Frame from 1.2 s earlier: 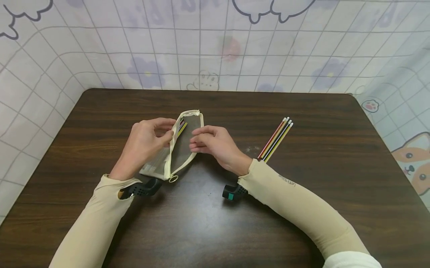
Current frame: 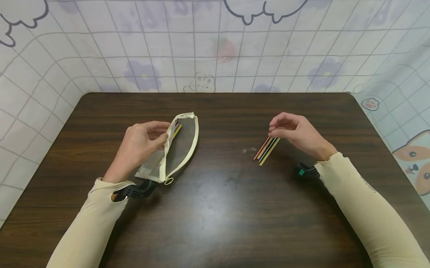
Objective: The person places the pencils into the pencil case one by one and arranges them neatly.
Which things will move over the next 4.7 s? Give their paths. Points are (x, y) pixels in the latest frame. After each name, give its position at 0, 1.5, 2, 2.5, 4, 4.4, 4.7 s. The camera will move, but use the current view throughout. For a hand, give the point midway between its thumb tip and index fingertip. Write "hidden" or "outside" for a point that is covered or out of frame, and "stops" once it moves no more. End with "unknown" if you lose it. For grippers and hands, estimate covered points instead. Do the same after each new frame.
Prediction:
yellow pencil: (271, 149) (275, 144) (280, 150) (288, 157) (280, 168) (264, 164) (252, 157)
right hand: (268, 132) (274, 141) (276, 147) (281, 156) (273, 165) (260, 159) (249, 154)

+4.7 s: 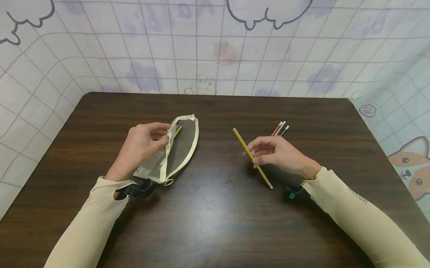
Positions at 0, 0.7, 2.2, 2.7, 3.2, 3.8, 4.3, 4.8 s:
yellow pencil: (253, 159) (237, 147) (202, 138) (189, 143) (184, 144) (183, 145) (182, 146) (176, 140)
right hand: (249, 157) (234, 143) (206, 134) (193, 140) (185, 145) stops

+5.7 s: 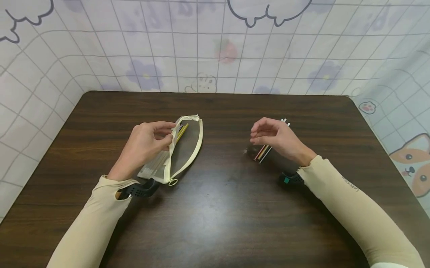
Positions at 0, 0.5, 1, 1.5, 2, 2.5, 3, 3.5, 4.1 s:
dark blue pencil: (267, 153) (267, 153) (277, 141) (282, 148) (284, 150) (285, 145) (282, 136) (274, 141) (260, 144)
right hand: (251, 137) (272, 136) (274, 137) (274, 146) (274, 151) (272, 145) (271, 133) (265, 135) (256, 136)

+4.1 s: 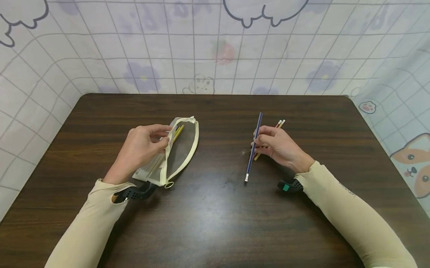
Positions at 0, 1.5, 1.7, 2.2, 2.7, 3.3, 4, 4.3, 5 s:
dark blue pencil: (254, 147) (205, 141) (202, 141) (191, 145) (184, 143) (184, 146) (177, 142) stops
right hand: (254, 138) (210, 134) (207, 134) (196, 138) (187, 143) (187, 145) (193, 142) (208, 136) (247, 135)

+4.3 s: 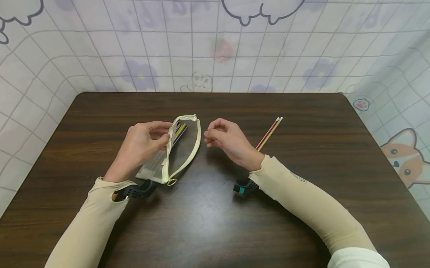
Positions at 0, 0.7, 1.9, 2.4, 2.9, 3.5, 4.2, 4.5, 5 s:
yellow pencil with black stripes: (268, 137) (268, 137) (268, 137) (268, 137) (268, 137) (277, 136) (282, 133) (283, 140) (284, 144)
right hand: (207, 133) (246, 133) (268, 129) (268, 130) (268, 133) (266, 138) (269, 142) (272, 143) (271, 146)

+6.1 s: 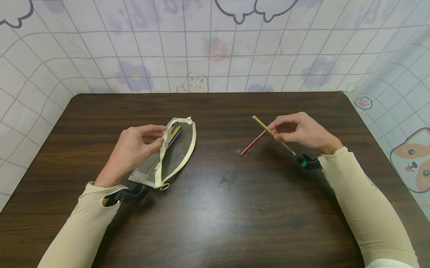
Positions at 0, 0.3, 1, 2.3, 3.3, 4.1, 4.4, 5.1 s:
yellow pencil with black stripes: (274, 136) (276, 127) (263, 130) (193, 139) (182, 142) (178, 141) stops
right hand: (269, 135) (270, 125) (259, 122) (198, 133) (181, 141) (183, 141) (202, 133) (242, 131)

